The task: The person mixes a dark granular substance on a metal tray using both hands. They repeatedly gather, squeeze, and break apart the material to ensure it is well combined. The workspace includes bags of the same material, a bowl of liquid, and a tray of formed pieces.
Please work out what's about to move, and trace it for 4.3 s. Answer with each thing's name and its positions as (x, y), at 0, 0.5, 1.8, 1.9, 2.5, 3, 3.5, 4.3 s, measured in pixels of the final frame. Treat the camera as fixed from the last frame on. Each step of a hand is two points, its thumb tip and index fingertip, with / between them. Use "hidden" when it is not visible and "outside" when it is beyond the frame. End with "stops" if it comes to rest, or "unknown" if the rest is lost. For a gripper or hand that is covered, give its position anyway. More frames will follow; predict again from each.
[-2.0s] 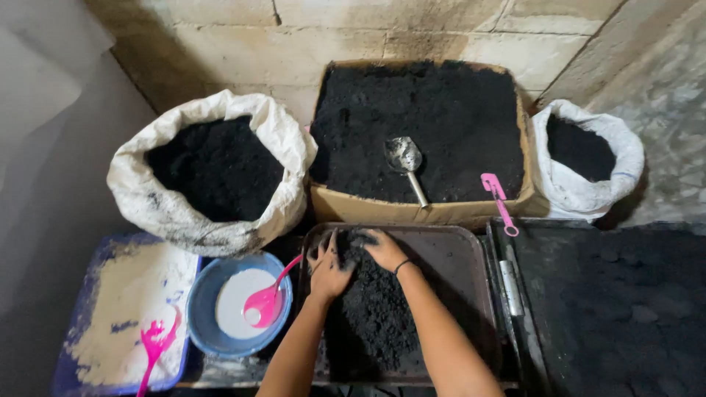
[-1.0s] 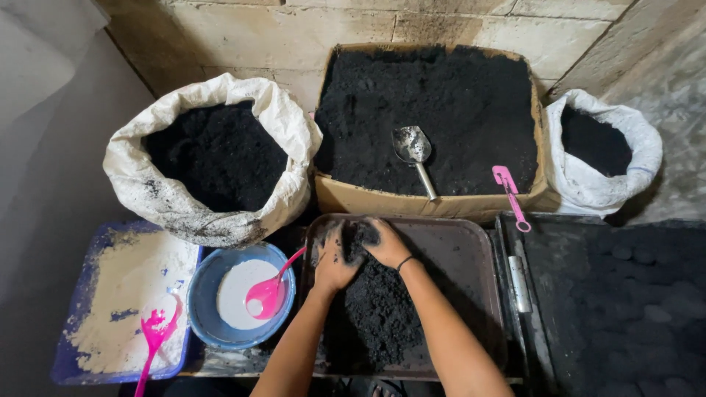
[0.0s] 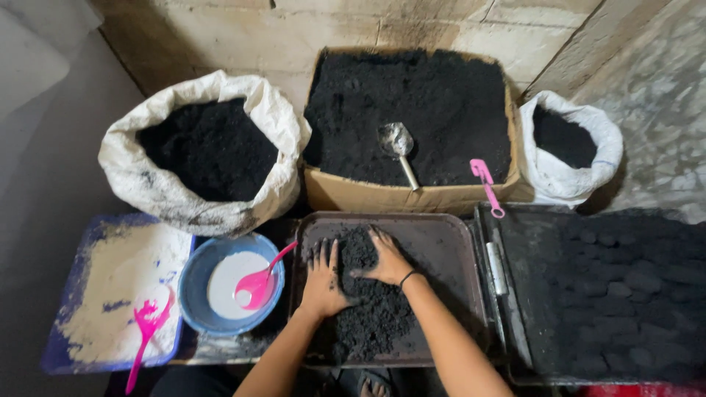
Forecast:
left hand: (369, 299)/(334, 238) (366, 288)/(334, 232) (346, 293)/(346, 252) (347, 295)/(350, 251) (358, 297)/(346, 251) (337, 327)/(325, 257) (352, 318)/(332, 260) (355, 300)/(339, 263)
right hand: (350, 277)/(369, 230) (338, 260)/(364, 225) (382, 289)/(379, 267) (376, 292)/(378, 267) (349, 295)/(370, 251) (390, 317)/(407, 258) (367, 306)/(399, 253) (363, 299)/(372, 251)

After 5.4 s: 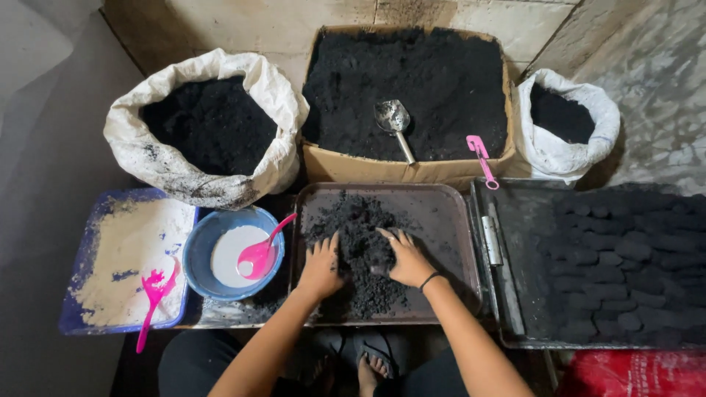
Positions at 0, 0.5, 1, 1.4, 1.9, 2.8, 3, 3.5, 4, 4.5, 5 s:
left hand: (341, 279)/(335, 231) (354, 282)/(336, 240) (355, 279)/(339, 238) (324, 201)/(321, 185) (321, 199)/(321, 191) (366, 235)/(368, 219) (366, 238)/(363, 218) (324, 318)/(325, 248) (352, 294)/(336, 232) (342, 282)/(337, 240) (350, 274)/(338, 238)
right hand: (389, 272)/(376, 229) (371, 270)/(373, 225) (371, 270)/(377, 232) (367, 270)/(376, 230) (366, 271)/(376, 230) (373, 268)/(379, 228) (367, 268)/(380, 222) (392, 309)/(397, 243) (387, 282)/(387, 225) (382, 275)/(383, 231) (381, 264)/(380, 237)

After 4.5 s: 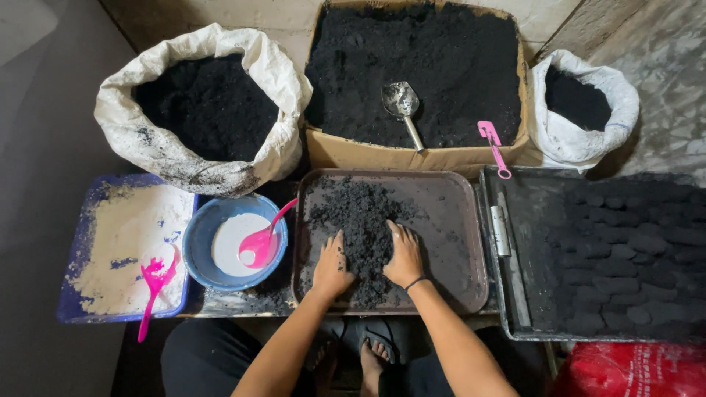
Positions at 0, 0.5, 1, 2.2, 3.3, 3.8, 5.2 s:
left hand: (347, 273)/(341, 231) (355, 265)/(343, 228) (347, 248)/(346, 222) (341, 276)/(334, 237) (331, 245)/(336, 231) (354, 274)/(339, 223) (355, 292)/(330, 229)
right hand: (387, 265)/(389, 221) (386, 254)/(386, 227) (390, 250)/(388, 220) (388, 278)/(391, 224) (399, 239)/(395, 220) (398, 227)/(399, 206) (381, 285)/(426, 241)

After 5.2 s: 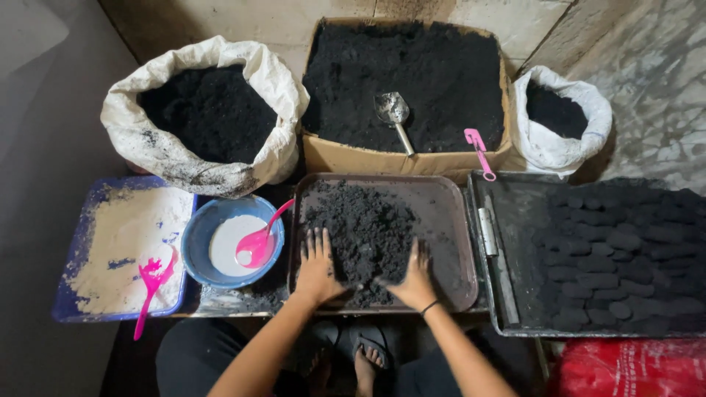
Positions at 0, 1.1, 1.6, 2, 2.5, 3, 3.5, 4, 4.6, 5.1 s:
left hand: (348, 290)/(324, 229) (358, 264)/(347, 226) (348, 252)/(355, 221) (339, 243)/(333, 224) (352, 256)/(349, 235) (340, 245)/(344, 234) (349, 271)/(350, 235) (344, 250)/(347, 243) (332, 284)/(336, 230) (361, 270)/(339, 229)
right hand: (374, 283)/(416, 241) (358, 258)/(386, 221) (385, 242)/(382, 219) (385, 241)/(386, 220) (388, 239)/(384, 220) (386, 233)/(394, 213) (387, 232)/(387, 219) (389, 231)/(390, 217) (350, 238)/(351, 201) (370, 231)/(369, 216)

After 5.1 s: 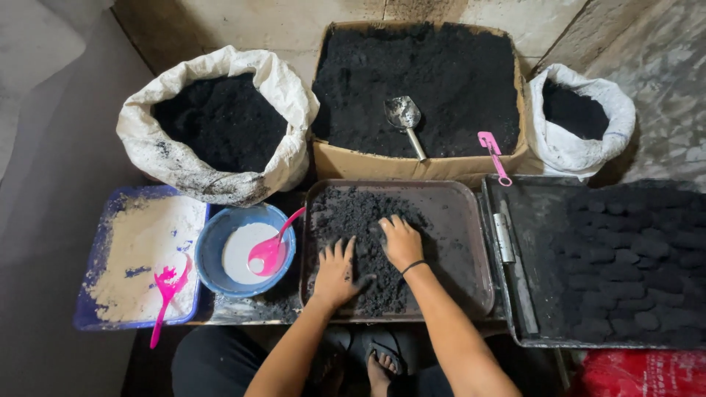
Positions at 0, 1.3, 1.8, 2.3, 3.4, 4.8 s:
left hand: (375, 278)/(352, 236) (358, 232)/(359, 225) (379, 241)/(364, 235) (341, 301)/(342, 236) (381, 275)/(354, 232) (370, 280)/(349, 215)
right hand: (383, 236)/(382, 222) (400, 244)/(397, 222) (391, 233)/(402, 218) (405, 307)/(411, 240) (386, 280)/(392, 232) (407, 264)/(426, 215)

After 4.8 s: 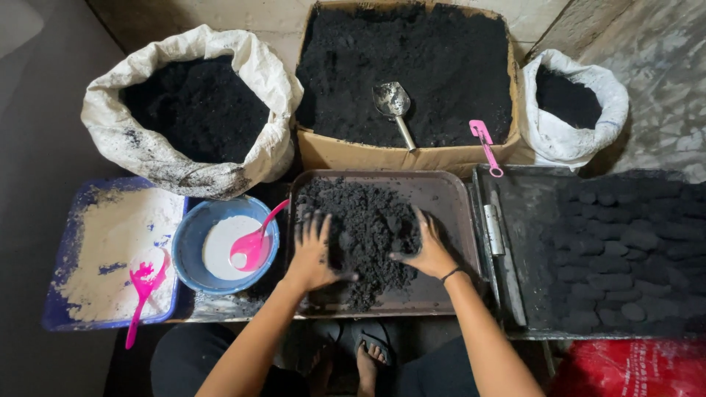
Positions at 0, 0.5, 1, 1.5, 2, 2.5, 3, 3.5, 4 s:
left hand: (355, 279)/(332, 212) (364, 264)/(337, 200) (353, 257)/(343, 205) (358, 256)/(356, 220) (356, 271)/(360, 224) (381, 254)/(343, 193) (376, 240)/(343, 205) (366, 249)/(369, 225) (377, 257)/(367, 224)
right hand: (394, 261)/(414, 210) (363, 242)/(385, 189) (364, 241)/(375, 196) (385, 242)/(387, 221) (395, 241)/(384, 215) (362, 209)/(379, 181) (356, 209)/(359, 191) (383, 263)/(381, 230) (372, 239)/(387, 212)

